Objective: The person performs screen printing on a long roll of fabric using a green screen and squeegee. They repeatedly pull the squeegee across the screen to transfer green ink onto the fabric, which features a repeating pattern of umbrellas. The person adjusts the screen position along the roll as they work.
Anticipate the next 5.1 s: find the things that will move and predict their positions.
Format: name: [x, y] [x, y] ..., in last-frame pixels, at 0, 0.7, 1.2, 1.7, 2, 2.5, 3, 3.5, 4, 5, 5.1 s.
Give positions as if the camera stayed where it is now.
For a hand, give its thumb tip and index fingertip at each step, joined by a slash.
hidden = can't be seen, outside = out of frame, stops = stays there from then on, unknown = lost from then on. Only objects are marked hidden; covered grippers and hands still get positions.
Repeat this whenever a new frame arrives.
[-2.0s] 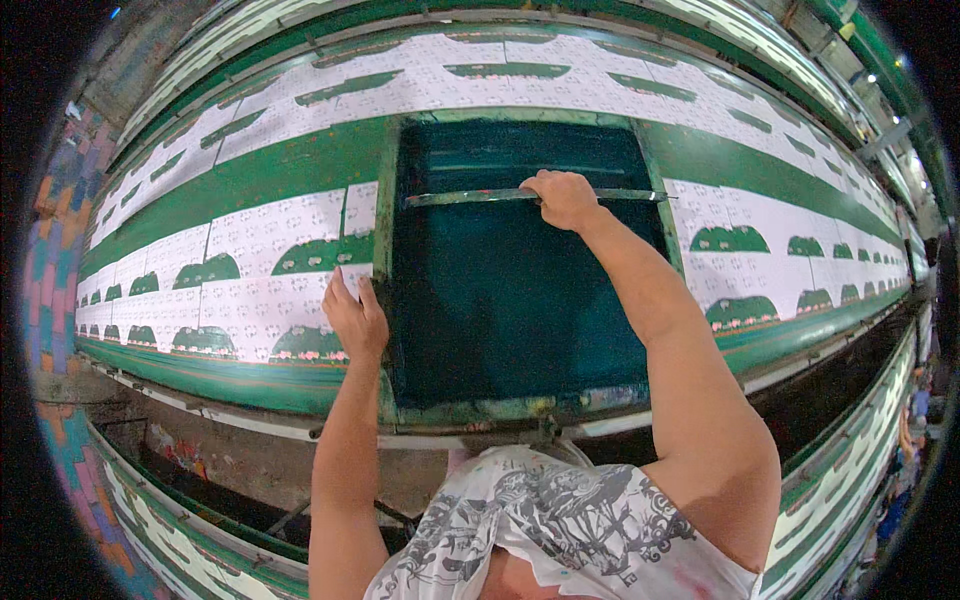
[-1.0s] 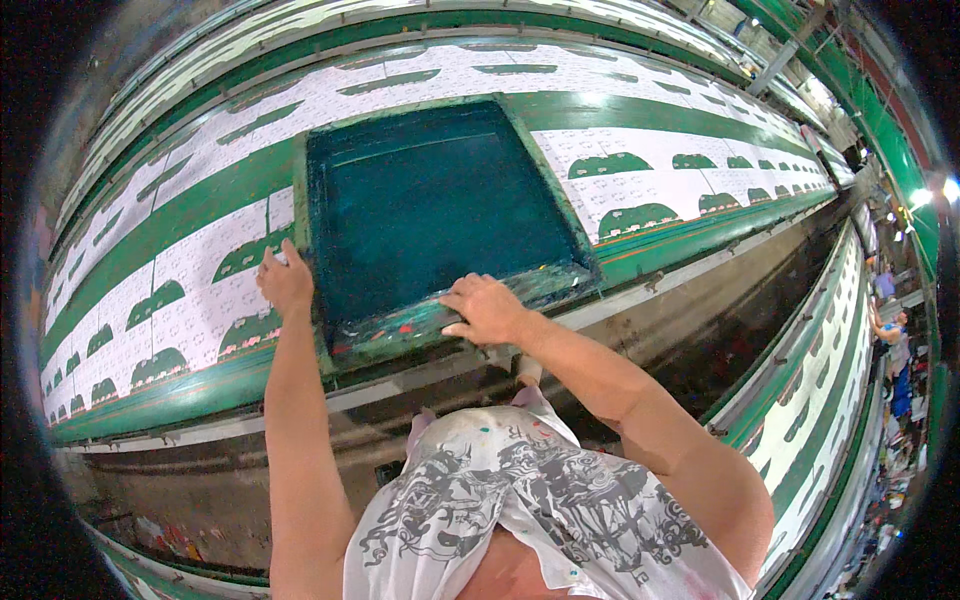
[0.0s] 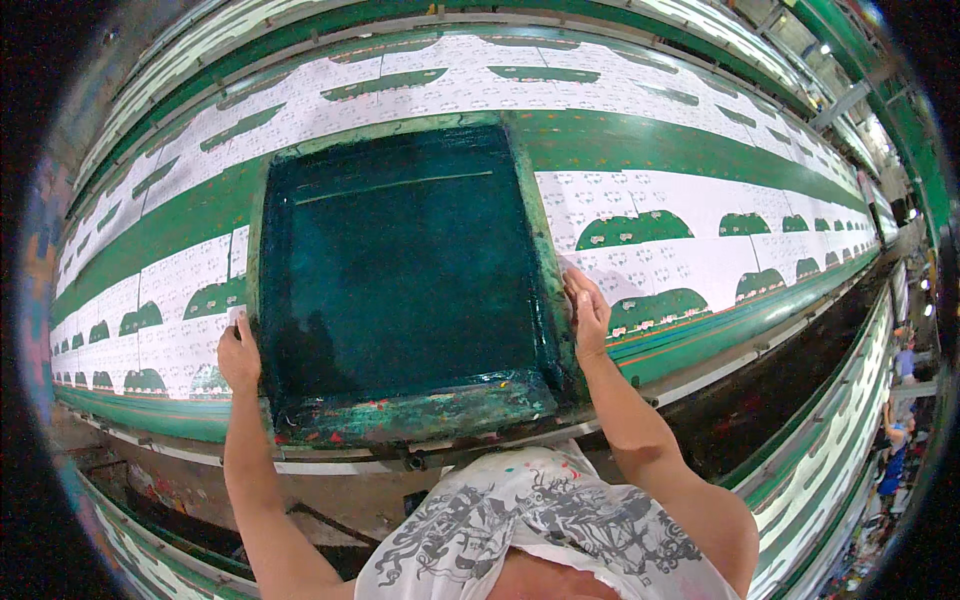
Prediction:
green screen printing frame: [402, 282] [439, 269] [613, 224] [687, 228] [694, 229] [697, 230] [699, 240] stops
long paint-stained squeegee: [413, 411] [413, 411] [413, 411] [413, 411] [413, 411] [413, 411] [413, 411] [735, 311] [735, 306] [724, 258] [714, 232]
left hand: [240, 313]/[236, 328] [219, 300]/[237, 331] [365, 229]/[402, 251] [577, 240]/[575, 256] [610, 244]/[603, 258] [620, 247]/[612, 257] [623, 244]/[612, 264] [637, 494]/[628, 497] [646, 447]/[642, 446] [668, 405]/[663, 404] [673, 402]/[667, 401]
right hand: [582, 289]/[573, 270] [608, 261]/[582, 239] [745, 222]/[719, 206] [789, 240]/[771, 230] [792, 245]/[774, 234] [791, 246]/[775, 236] [758, 315]/[757, 301] [748, 320]/[745, 306] [746, 312]/[736, 303] [733, 262]/[724, 252] [724, 235]/[714, 227]

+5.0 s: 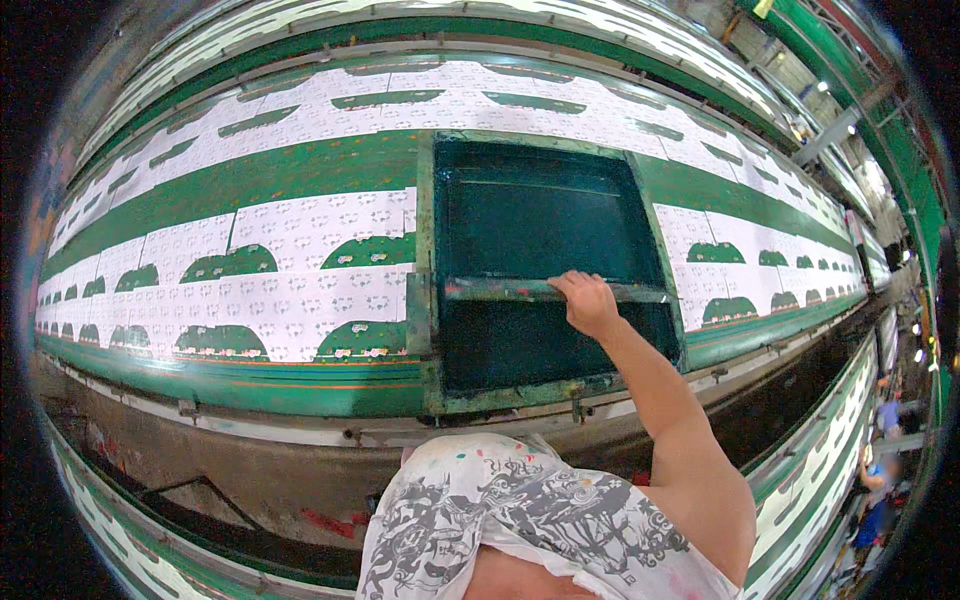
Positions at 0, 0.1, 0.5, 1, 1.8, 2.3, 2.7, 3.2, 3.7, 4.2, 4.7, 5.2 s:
green screen printing frame: [547, 267] [547, 267] [547, 267] [547, 267] [547, 267] [547, 267] [547, 267] [547, 267] [547, 267] [554, 262] [574, 261] [672, 242]
long paint-stained squeegee: [561, 289] [553, 259] [534, 197] [535, 191] [542, 213] [556, 318] [559, 361] [586, 370] stops
left hand: [438, 453]/[440, 450] [445, 451]/[447, 448] [465, 459]/[465, 457] [479, 469]/[478, 467] [479, 482]/[478, 479] [467, 512]/[467, 506] [473, 516]/[472, 510] [545, 520]/[539, 516] [414, 386]/[408, 389] [350, 286]/[341, 303] [352, 272]/[356, 293] [464, 224]/[476, 235]
right hand: [570, 294]/[554, 282] [563, 261]/[548, 250] [544, 201]/[533, 188] [553, 193]/[537, 183] [550, 219]/[538, 208] [567, 321]/[552, 312] [558, 380]/[556, 358] [624, 372]/[626, 351] [667, 330]/[674, 305] [660, 313]/[663, 294] [682, 299]/[672, 283] [750, 263]/[740, 247]

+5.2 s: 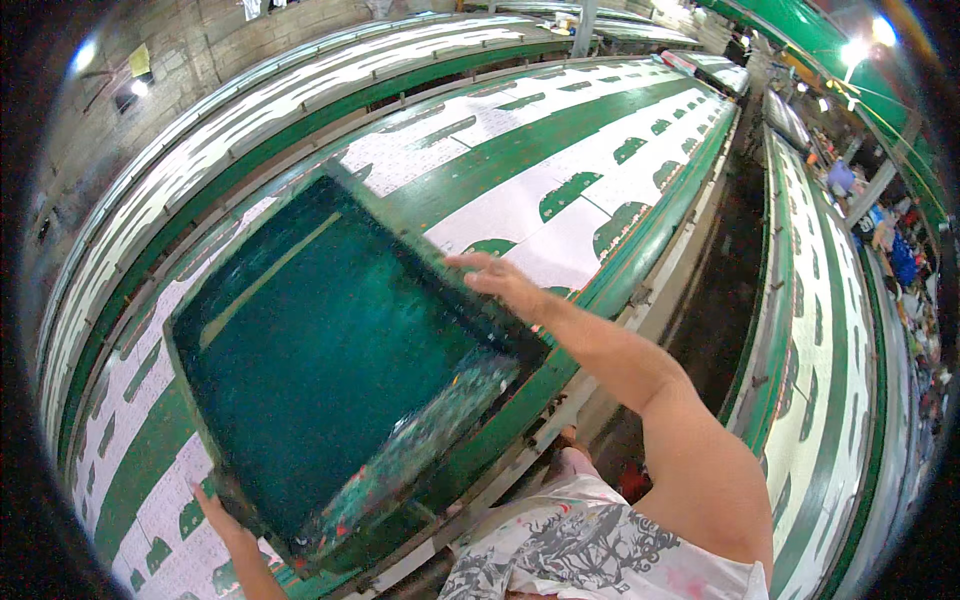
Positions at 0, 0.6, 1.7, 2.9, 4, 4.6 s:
green screen printing frame: [342, 357] [504, 236] [531, 238] stops
long paint-stained squeegee: [420, 450] [420, 450] [420, 450] [605, 282] [477, 193] [499, 212]
left hand: [195, 483]/[220, 472] [369, 351]/[396, 351] [432, 326]/[445, 332] [446, 309]/[431, 325] [459, 338]/[435, 355] [454, 329]/[431, 343]
right hand: [467, 281]/[448, 265] [607, 193]/[591, 189] [628, 266]/[616, 253] [613, 281]/[593, 277] [487, 192]/[473, 192] [512, 209]/[500, 208]

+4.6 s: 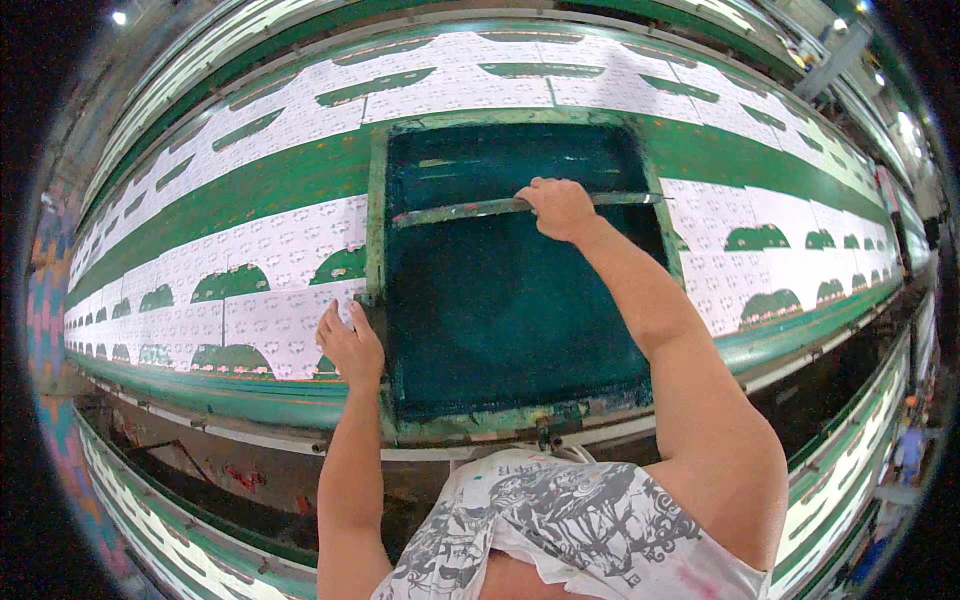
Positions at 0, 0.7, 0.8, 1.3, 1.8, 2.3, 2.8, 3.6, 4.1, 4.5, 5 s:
green screen printing frame: [522, 267] [522, 267] [522, 267] [535, 262] [543, 263] [530, 259] [578, 257] [761, 242] [780, 240] [778, 243] [779, 250]
long paint-stained squeegee: [528, 202] [550, 364] [544, 367] [545, 378] [541, 390] [541, 390] [541, 390] [541, 390] [541, 390] [541, 390] [803, 328]
left hand: [354, 306]/[333, 302] [364, 282]/[342, 280] [364, 280]/[343, 279] [343, 289]/[339, 294] [332, 302]/[325, 315] [336, 300]/[336, 323] [316, 281]/[340, 296] [653, 237]/[648, 247] [718, 258]/[718, 267] [726, 259]/[711, 261] [720, 253]/[700, 275]
right hand: [538, 211]/[524, 201] [554, 382]/[543, 366] [544, 391]/[541, 368] [572, 404]/[569, 372] [667, 310]/[671, 275] [692, 290]/[682, 273] [721, 269]/[704, 245] [837, 253]/[821, 240] [850, 266]/[836, 253] [848, 266]/[834, 252] [810, 340]/[809, 327]

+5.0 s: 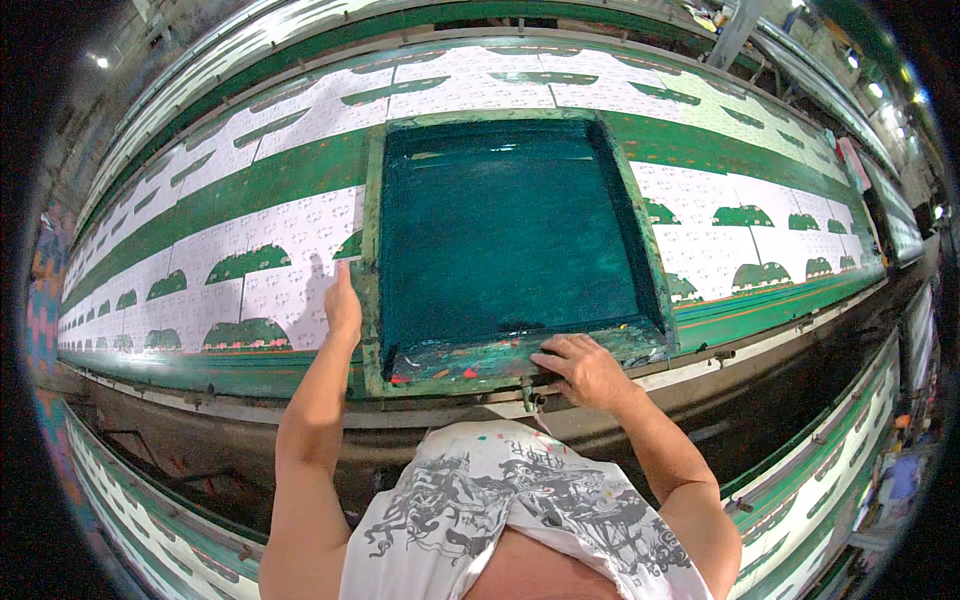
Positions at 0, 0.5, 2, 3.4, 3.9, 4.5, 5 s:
long paint-stained squeegee: [528, 357] [529, 322] [504, 182] [524, 300] [525, 350] [531, 335] [530, 266]
left hand: [338, 261]/[357, 288] [358, 254]/[365, 274] [342, 285]/[325, 288] [356, 263]/[338, 262] [353, 257]/[337, 257] [330, 262]/[335, 280] [335, 261]/[344, 279]
right hand: [557, 378]/[542, 355] [544, 333]/[531, 320] [507, 185]/[490, 172] [525, 310]/[511, 299] [510, 374]/[511, 340] [525, 346]/[518, 333] [540, 282]/[539, 264]

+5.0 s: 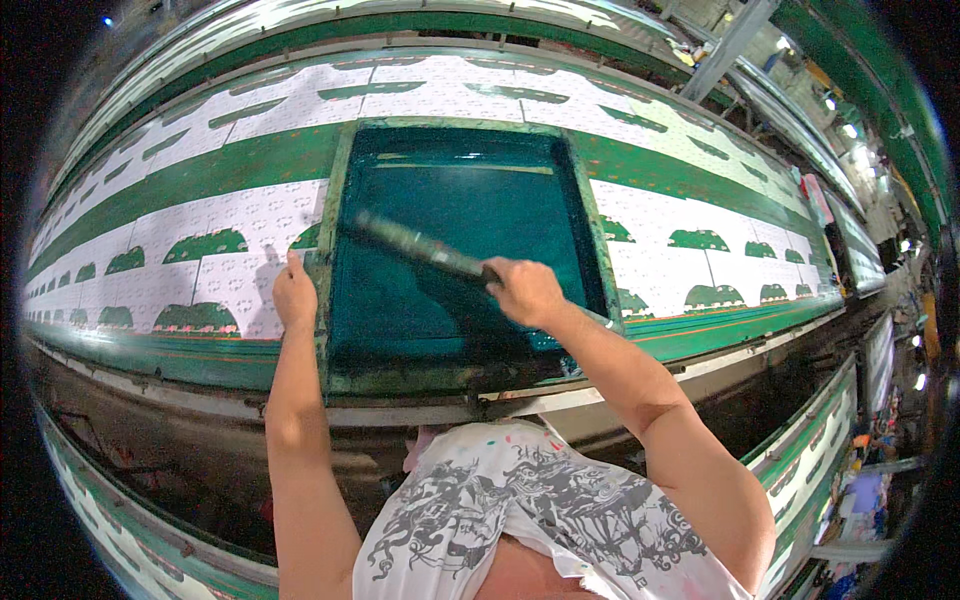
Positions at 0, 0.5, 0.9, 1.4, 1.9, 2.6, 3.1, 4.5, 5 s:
green screen printing frame: [462, 247] [462, 247] [462, 247] [462, 247] [462, 247] [469, 250] [468, 253] [618, 223] [548, 222]
long paint-stained squeegee: [483, 271] [590, 227] [543, 245] [485, 293] [470, 349] [443, 408] stops
left hand: [291, 250]/[298, 271] [294, 253]/[299, 277] [295, 254]/[299, 279] [289, 246]/[304, 270] [296, 243]/[300, 268] [289, 256]/[282, 287] [278, 263]/[283, 297] [375, 309]/[334, 324] [383, 366]/[372, 346]
right hand: [492, 288]/[493, 270] [580, 227]/[585, 227] [540, 238]/[542, 234] [477, 314]/[459, 297] [467, 382]/[460, 355] [603, 285]/[606, 257] [640, 271]/[616, 258] [719, 251]/[696, 239] [678, 229]/[679, 230]

